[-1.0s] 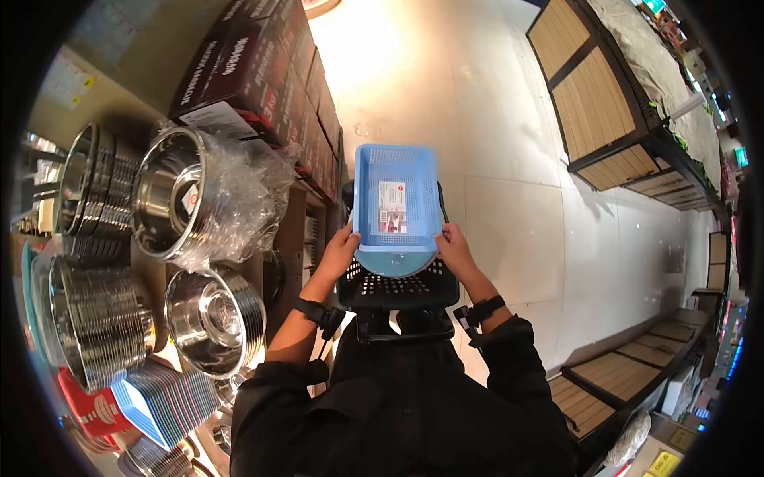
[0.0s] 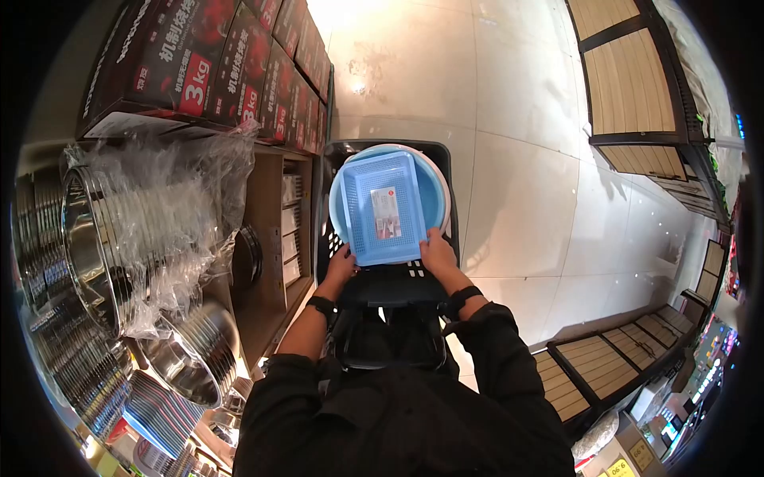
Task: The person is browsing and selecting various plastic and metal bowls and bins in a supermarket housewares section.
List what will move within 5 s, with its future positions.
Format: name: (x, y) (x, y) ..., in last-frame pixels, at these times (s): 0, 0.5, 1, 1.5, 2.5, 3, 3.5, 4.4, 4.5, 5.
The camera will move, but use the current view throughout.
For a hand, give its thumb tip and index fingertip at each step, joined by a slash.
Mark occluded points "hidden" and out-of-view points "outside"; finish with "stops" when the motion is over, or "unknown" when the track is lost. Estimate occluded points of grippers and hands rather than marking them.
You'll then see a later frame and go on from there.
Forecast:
blue rectangular plastic basket: (383, 209) (385, 205) (385, 206) (385, 206) (392, 144) (394, 105) (395, 67) (398, 21) (395, 16) outside
black shopping cart: (389, 238) (389, 238) (389, 238) (393, 228) (392, 161) (396, 123) (400, 90) (398, 44) (397, 40) (391, 19)
left hand: (354, 252)/(352, 238) (369, 253)/(362, 246) (364, 340)/(364, 318) (361, 363)/(358, 350) (360, 272)/(348, 253) (363, 211)/(351, 196) (369, 145)/(355, 130) (386, 59)/(374, 54) (386, 54)/(374, 47) (391, 20)/(380, 16)
right hand: (421, 240)/(428, 232) (430, 240)/(434, 230) (419, 328)/(420, 303) (415, 357)/(423, 355) (424, 278)/(435, 271) (433, 213)/(444, 202) (440, 144)/(447, 131) (453, 57)/(457, 45) (454, 50)/(456, 37) (451, 6)/outside

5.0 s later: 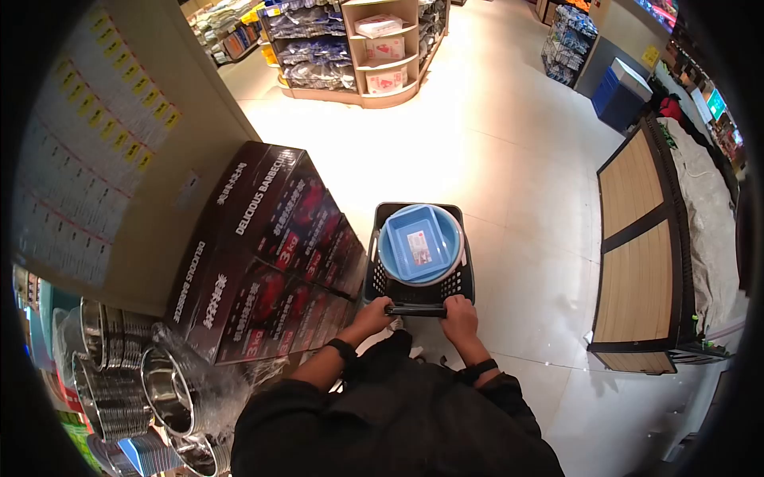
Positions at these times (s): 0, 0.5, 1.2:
blue rectangular plastic basket: (418, 243) (411, 216) (408, 187)
black shopping cart: (419, 259) (414, 220) (414, 182)
left hand: (396, 314)/(391, 305) (406, 273)/(398, 267) (409, 231)/(404, 227)
right hand: (444, 310)/(446, 305) (450, 259)/(450, 252) (452, 210)/(449, 202)

